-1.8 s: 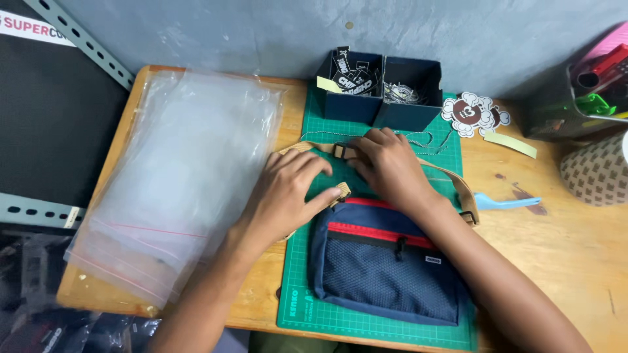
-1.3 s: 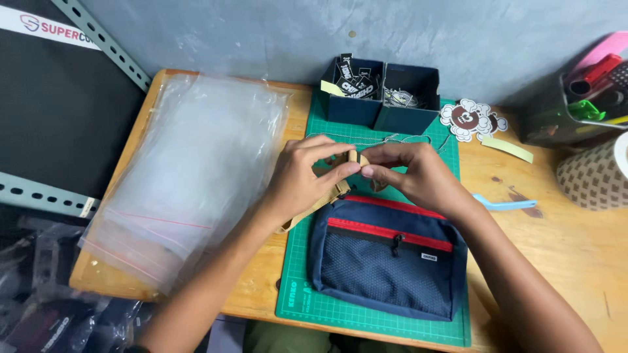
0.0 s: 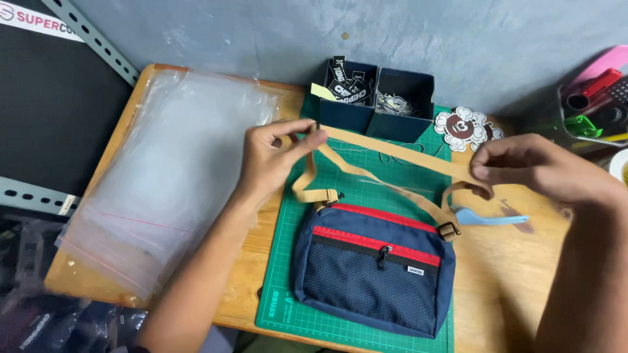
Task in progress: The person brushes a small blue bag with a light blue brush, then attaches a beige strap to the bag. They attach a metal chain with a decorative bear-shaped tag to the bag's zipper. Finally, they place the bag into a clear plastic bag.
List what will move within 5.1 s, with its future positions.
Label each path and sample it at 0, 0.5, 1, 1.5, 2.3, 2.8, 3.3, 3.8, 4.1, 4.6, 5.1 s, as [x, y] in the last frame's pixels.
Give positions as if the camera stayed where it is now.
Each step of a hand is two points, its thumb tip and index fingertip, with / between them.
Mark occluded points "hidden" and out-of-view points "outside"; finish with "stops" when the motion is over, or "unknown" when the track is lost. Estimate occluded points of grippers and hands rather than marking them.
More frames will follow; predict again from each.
navy blue bag with red zippers: [375, 269] [375, 269] [372, 253] [385, 276] stops
beige strap: [388, 157] [360, 178] [411, 153] [373, 171] [383, 175] [389, 183] [380, 183] [378, 179] [391, 184] [401, 174] [407, 177]
left hand: [325, 136]/[320, 123] [357, 179]/[350, 162] [339, 155]/[335, 145] [362, 178]/[351, 161] [357, 192]/[361, 167] [359, 207]/[362, 184] [365, 193]/[360, 169] [359, 188]/[354, 173] [359, 191]/[358, 180] [359, 202]/[361, 175] [363, 189]/[357, 186]
right hand: [476, 176]/[483, 190] [357, 177]/[364, 179] [507, 135]/[508, 149] [363, 185]/[355, 157] [372, 180]/[371, 159] [393, 185]/[373, 167] [375, 181]/[372, 170] [368, 181]/[366, 169] [380, 199]/[388, 188] [414, 164]/[404, 154] [412, 181]/[389, 167]

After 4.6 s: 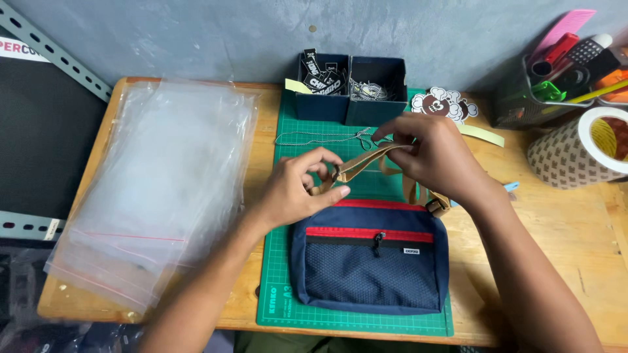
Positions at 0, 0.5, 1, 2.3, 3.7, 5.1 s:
navy blue bag with red zippers: [370, 256] [370, 256] [370, 256] [370, 256] [361, 256] [336, 254]
beige strap: [381, 159] [386, 160] [376, 180] [376, 151] [420, 165] [406, 172]
left hand: [343, 191]/[342, 165] [345, 178]/[339, 175] [339, 173]/[344, 157] [308, 161]/[304, 153] [341, 205]/[323, 182] [363, 251]/[374, 221]
right hand: [393, 148]/[382, 139] [391, 163]/[368, 153] [349, 171]/[357, 164] [399, 161]/[391, 146] [454, 165]/[451, 138] [451, 163]/[438, 142]

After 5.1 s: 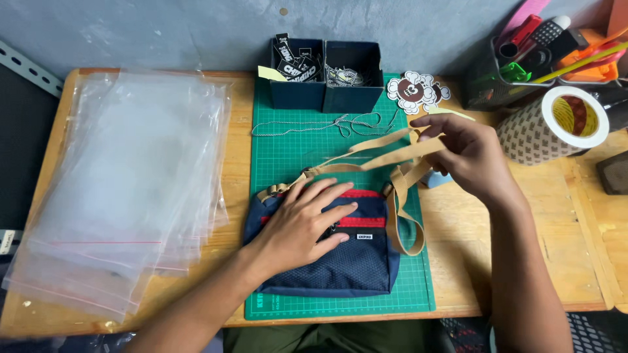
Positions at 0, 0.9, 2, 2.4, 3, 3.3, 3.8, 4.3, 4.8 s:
beige strap: [385, 157] [375, 151] [361, 156] [360, 157] [360, 153] [361, 153] [357, 154] [358, 159] [361, 146]
left hand: [347, 238]/[356, 207] [350, 240]/[347, 167] [358, 240]/[344, 161] [352, 224]/[335, 158] [356, 236]/[338, 160] stops
right hand: [427, 146]/[415, 126] [415, 194]/[429, 199] [399, 197]/[392, 189] [398, 186]/[405, 185] [407, 171]/[402, 165] [392, 180]/[386, 165] [385, 190]/[390, 170] [401, 159]/[383, 146] [430, 148]/[427, 131]

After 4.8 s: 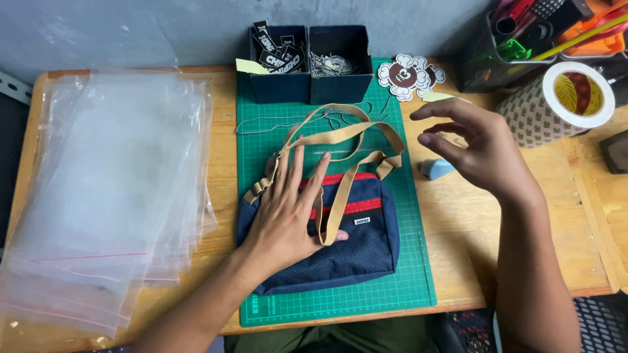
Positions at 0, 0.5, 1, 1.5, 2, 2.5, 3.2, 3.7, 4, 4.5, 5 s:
navy blue bag with red zippers: [318, 233] [318, 234] [315, 236] [312, 236] [321, 225] [319, 226] [314, 224] [314, 224] [314, 224] [314, 224] [312, 214]
beige strap: [348, 139] [350, 138] [343, 121] [330, 132] [336, 134] [364, 137] [344, 129] [334, 134] [340, 137] [316, 127] [323, 127]
left hand: [350, 237]/[326, 156] [351, 240]/[325, 154] [350, 240]/[324, 152] [354, 235]/[289, 140] [313, 192]/[256, 131] [308, 208]/[302, 160] [287, 174]/[260, 132] [270, 148]/[265, 137] [249, 152]/[252, 146] [211, 138]/[196, 135] [223, 146]/[213, 140]
right hand: [422, 137]/[418, 119] [370, 159]/[382, 168] [369, 157]/[390, 151] [386, 150]/[398, 119] [413, 134]/[428, 103] [457, 121]/[470, 82] [441, 121]/[448, 78] [423, 132]/[419, 97] [426, 127]/[423, 92] [421, 133]/[417, 98] [437, 116]/[435, 93]

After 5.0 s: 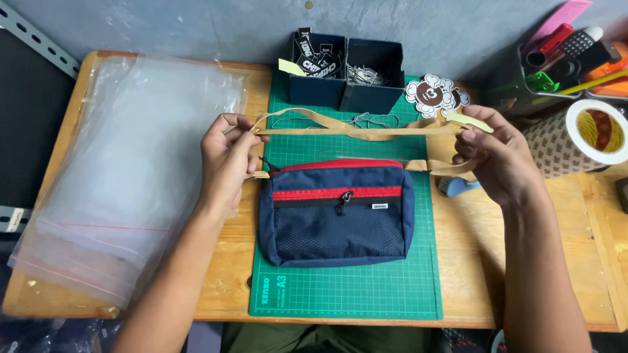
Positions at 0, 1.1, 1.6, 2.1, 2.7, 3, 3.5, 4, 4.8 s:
beige strap: [355, 131] [357, 136] [344, 130] [340, 130] [349, 128] [349, 129] [351, 128] [340, 126] [354, 135]
left hand: [256, 138]/[249, 131] [243, 138]/[261, 120] [232, 137]/[247, 122] [228, 135]/[240, 117] [229, 134]/[241, 118] [230, 135]/[243, 118] [231, 135]/[244, 119] [222, 121]/[230, 108] [242, 132]/[257, 128]
right hand: [465, 135]/[465, 114] [469, 116]/[468, 150] [452, 128]/[448, 140] [445, 148]/[441, 148] [463, 143]/[469, 137] [454, 137]/[458, 135] [477, 139]/[471, 120] [452, 130]/[444, 126] [463, 136]/[452, 138]

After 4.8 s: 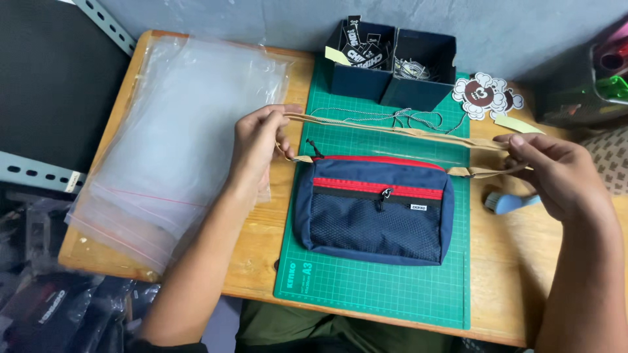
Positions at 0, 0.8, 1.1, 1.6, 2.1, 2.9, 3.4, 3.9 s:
beige strap: [394, 131] [384, 140] [384, 139] [385, 126] [392, 132] [389, 131] [378, 122] [345, 129]
left hand: [286, 119]/[300, 117] [277, 115]/[284, 114] [278, 118]/[278, 116] [303, 145]/[305, 142] [321, 171]/[316, 161] [331, 170]/[329, 138] [349, 176]/[361, 169] [359, 172]/[368, 168]
right hand: [515, 141]/[502, 143] [501, 157]/[500, 154] [494, 154]/[491, 156] [328, 154]/[329, 151] [337, 155]/[331, 145] [467, 146]/[479, 127] [447, 141]/[452, 140] [370, 165]/[368, 168]

